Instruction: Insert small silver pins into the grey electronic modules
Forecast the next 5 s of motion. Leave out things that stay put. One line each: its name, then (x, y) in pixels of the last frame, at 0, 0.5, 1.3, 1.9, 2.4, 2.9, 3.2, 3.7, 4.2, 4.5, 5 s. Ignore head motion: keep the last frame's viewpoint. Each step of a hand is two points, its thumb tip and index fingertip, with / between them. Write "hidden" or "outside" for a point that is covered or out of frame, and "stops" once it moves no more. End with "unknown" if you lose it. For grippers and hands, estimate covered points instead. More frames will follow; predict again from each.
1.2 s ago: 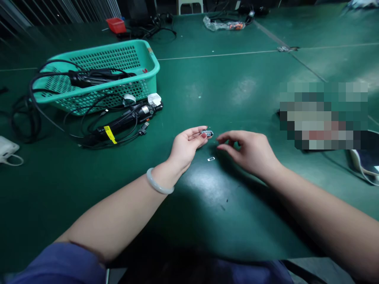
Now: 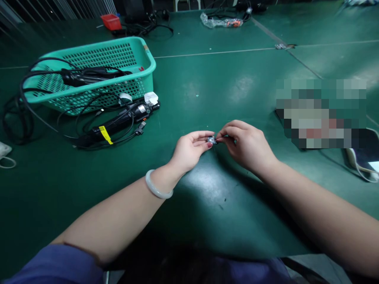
grey electronic module: (212, 140) (205, 134) (120, 155) (132, 153) (204, 137) (194, 135) (195, 136) (193, 135) (193, 137) (195, 136) (200, 137)
rectangular slotted silver pin: (218, 140) hidden hidden hidden hidden hidden (203, 152) stops
left hand: (215, 144)/(215, 134) (205, 134)/(207, 126) (122, 152)/(122, 148) (134, 152)/(138, 149) (207, 135)/(209, 134) (199, 133)/(200, 128) (196, 134)/(199, 128) (195, 133)/(197, 127) (194, 135)/(198, 127) (196, 136)/(199, 126) (205, 138)/(204, 129)
right hand: (220, 136)/(217, 140) (219, 141)/(216, 144) (213, 142)/(210, 145) (213, 141)/(210, 145) (203, 155)/(201, 140) (204, 148)/(200, 151) (208, 144)/(201, 146) (207, 148)/(202, 144) (206, 150)/(200, 151) (216, 142)/(203, 144) (223, 131)/(214, 131)

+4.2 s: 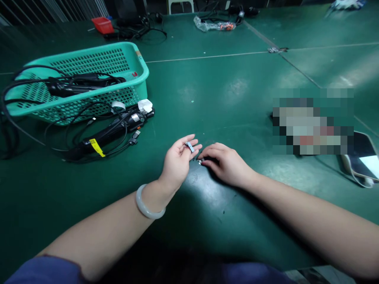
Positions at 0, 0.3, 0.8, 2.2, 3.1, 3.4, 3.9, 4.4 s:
grey electronic module: (189, 147) (191, 146) (197, 147) (203, 152) (205, 152) (206, 154) (191, 142) (196, 144)
left hand: (191, 145)/(194, 136) (192, 146)/(196, 136) (202, 149)/(200, 138) (211, 160)/(207, 142) (208, 157)/(208, 144) (208, 158)/(210, 145) (196, 144)/(194, 136) (198, 143)/(194, 138)
right hand: (203, 161)/(198, 161) (213, 152)/(200, 154) (220, 141)/(211, 142) (210, 149)/(210, 148) (212, 152)/(208, 147) (212, 152)/(208, 145) (206, 155)/(205, 153) (205, 160)/(202, 164)

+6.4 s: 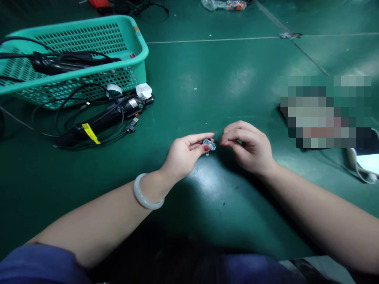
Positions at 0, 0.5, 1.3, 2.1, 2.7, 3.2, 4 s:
grey electronic module: (209, 144) (213, 147) (210, 145) (208, 140) (191, 129) (199, 134) (199, 133)
left hand: (213, 145)/(214, 134) (217, 146)/(219, 136) (218, 149)/(217, 136) (212, 141)/(209, 131) (196, 131)/(191, 123) (205, 139)/(197, 129) (203, 135)/(198, 128)
right hand: (224, 139)/(219, 146) (222, 141)/(217, 146) (216, 146)/(210, 147) (220, 141)/(212, 141) (199, 145)/(199, 147) (207, 137)/(208, 138) (215, 136)/(211, 132)

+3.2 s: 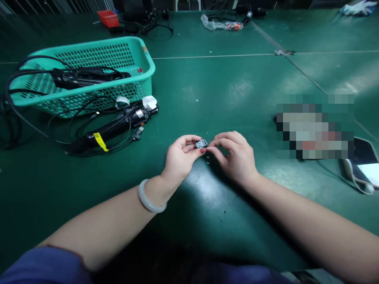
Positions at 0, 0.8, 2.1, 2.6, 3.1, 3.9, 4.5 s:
grey electronic module: (201, 144) (201, 143) (202, 144) (205, 147) (207, 151) (168, 145) (133, 163)
rectangular slotted silver pin: (208, 160) (208, 160) (209, 155) (217, 145) (213, 151) (169, 162) (136, 171)
left hand: (207, 148)/(200, 140) (205, 145)/(201, 138) (207, 147)/(202, 139) (211, 151)/(205, 142) (213, 156)/(209, 145) (166, 148)/(167, 140) (132, 163)/(135, 156)
right hand: (209, 147)/(210, 148) (216, 146)/(212, 142) (214, 154)/(212, 152) (223, 143)/(220, 147) (216, 147)/(214, 151) (219, 143)/(216, 146) (218, 144)/(215, 147)

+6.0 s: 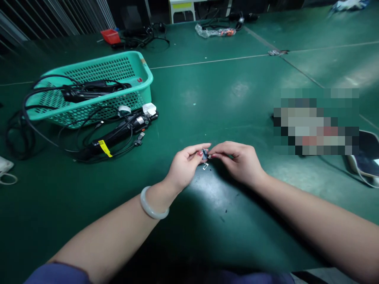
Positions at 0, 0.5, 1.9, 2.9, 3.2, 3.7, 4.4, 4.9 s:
grey electronic module: (204, 154) (204, 153) (205, 154) (207, 154) (207, 155) (199, 147) (203, 151) (204, 152)
tiny silver pin: (210, 156) hidden hidden hidden hidden (204, 162) (212, 151) (209, 150)
left hand: (203, 151)/(209, 144) (211, 158)/(211, 144) (211, 157)/(210, 142) (212, 161)/(213, 144) (211, 160)/(213, 144) (205, 152)/(203, 142) (208, 154)/(203, 143) (210, 155)/(202, 145)

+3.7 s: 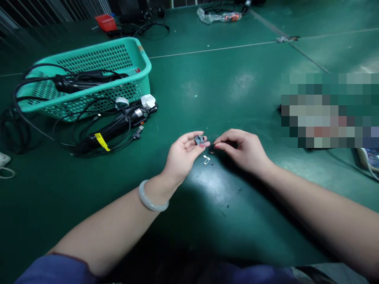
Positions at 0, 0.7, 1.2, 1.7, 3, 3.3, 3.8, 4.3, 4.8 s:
tiny silver pin: (205, 156) (213, 144) (211, 142) hidden hidden hidden hidden hidden hidden
left hand: (206, 145)/(204, 135) (209, 147)/(204, 136) (212, 148)/(203, 138) (207, 145)/(200, 134) (202, 139)/(202, 135) (199, 137)/(198, 133) (206, 142)/(202, 133) (208, 145)/(204, 136) (211, 148)/(204, 139)
right hand: (215, 145)/(214, 148) (218, 143)/(215, 147) (217, 143)/(212, 144) (214, 149)/(213, 152) (218, 148)/(212, 149) (209, 161)/(207, 160) (215, 147)/(208, 150) (217, 142)/(217, 139) (219, 142)/(218, 136)

